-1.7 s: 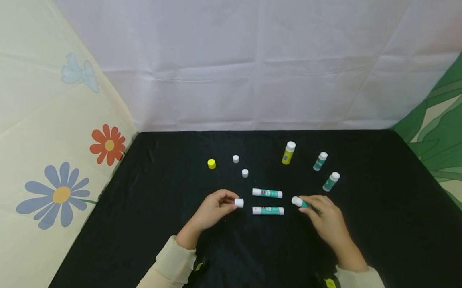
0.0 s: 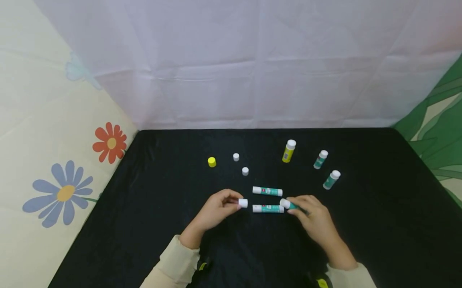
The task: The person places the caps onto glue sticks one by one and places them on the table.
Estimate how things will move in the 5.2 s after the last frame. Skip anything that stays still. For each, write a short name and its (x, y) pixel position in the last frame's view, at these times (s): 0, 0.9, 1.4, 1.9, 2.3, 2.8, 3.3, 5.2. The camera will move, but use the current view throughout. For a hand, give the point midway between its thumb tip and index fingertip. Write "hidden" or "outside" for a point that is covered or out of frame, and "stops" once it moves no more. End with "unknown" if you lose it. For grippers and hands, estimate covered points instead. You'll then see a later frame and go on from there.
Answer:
large white cap: (243, 203) (246, 205) (248, 206) (250, 207) (251, 207) (252, 208) (253, 209) (256, 213)
large green glue stick: (292, 206) (289, 207) (287, 209) (285, 210) (283, 212) (282, 213) (280, 213) (276, 216)
left hand: (251, 204) (254, 205) (256, 206) (258, 207) (259, 208) (260, 209) (261, 210) (263, 212)
right hand: (298, 206) (295, 208) (293, 210) (291, 212) (289, 214) (287, 215) (286, 215) (281, 217)

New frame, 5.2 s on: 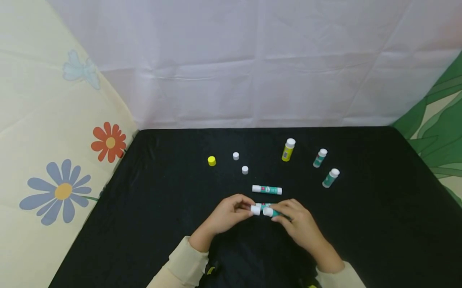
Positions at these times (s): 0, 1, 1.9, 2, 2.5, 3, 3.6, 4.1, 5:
right hand: (281, 215) (279, 216) (278, 217) (278, 217) (277, 217) (277, 217) (276, 218) (274, 218) (273, 220)

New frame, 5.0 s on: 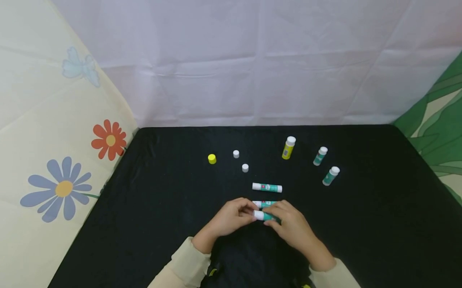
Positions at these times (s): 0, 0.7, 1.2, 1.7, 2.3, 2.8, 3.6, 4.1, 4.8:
large white cap: (258, 215) (259, 217) (261, 221) stops
large green glue stick: (269, 217) (270, 219) (272, 223) (271, 226) (271, 226) (271, 225) (276, 227) stops
left hand: (266, 214) (262, 214) (262, 213) (261, 212) (257, 209) (253, 206) (249, 199) (251, 194) (250, 185)
right hand: (273, 218) (274, 220) (276, 224) (276, 226) (275, 226) (275, 225) (292, 210) (306, 201) (323, 194)

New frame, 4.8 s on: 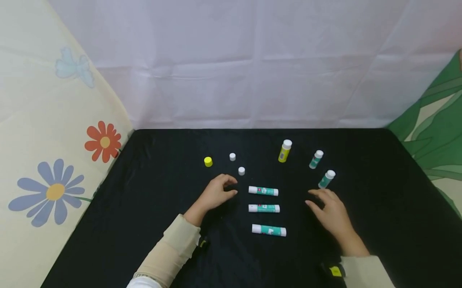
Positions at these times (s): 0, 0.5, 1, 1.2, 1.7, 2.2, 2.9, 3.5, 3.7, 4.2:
left hand: (246, 188) (245, 184) (246, 179) (247, 177) (249, 173) stops
right hand: (319, 198) (328, 194) (334, 191) (336, 191) (341, 189) (341, 186) (338, 181) (336, 178) stops

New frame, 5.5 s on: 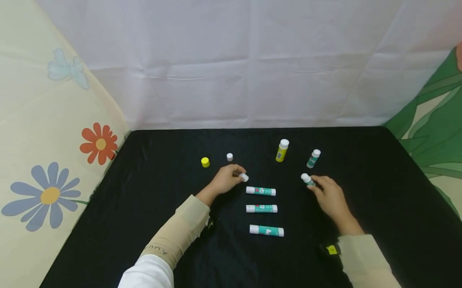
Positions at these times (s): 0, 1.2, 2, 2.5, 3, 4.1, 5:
small white cap: (244, 178) (250, 181) (254, 183) (256, 184) (258, 185) (262, 186) (264, 188)
medium green glue stick: (310, 182) (296, 184) (287, 186) (282, 188) (279, 190) (276, 191) (275, 193)
left hand: (254, 176) (260, 179) (264, 182) (265, 182) (267, 183) (271, 185) (274, 187)
right hand: (320, 182) (307, 185) (298, 187) (293, 189) (290, 191) (286, 192) (285, 194)

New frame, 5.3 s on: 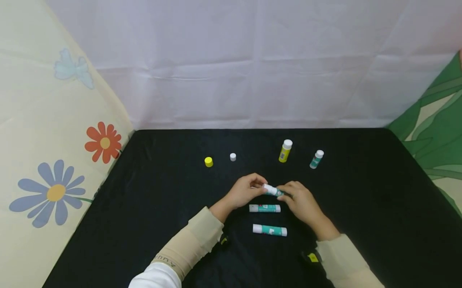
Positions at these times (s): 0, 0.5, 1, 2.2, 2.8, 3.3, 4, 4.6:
small white cap: (267, 188) (267, 188) (267, 189) (267, 189) (263, 184) (262, 182) stops
medium green glue stick: (278, 193) (278, 192) (277, 193) (276, 192) (273, 187) (273, 185) (272, 185) (270, 183)
left hand: (277, 188) (277, 188) (277, 189) (276, 188) (273, 184) stops
right hand: (287, 194) (286, 194) (286, 194) (284, 193) (284, 187) (284, 186) (282, 186) (279, 183)

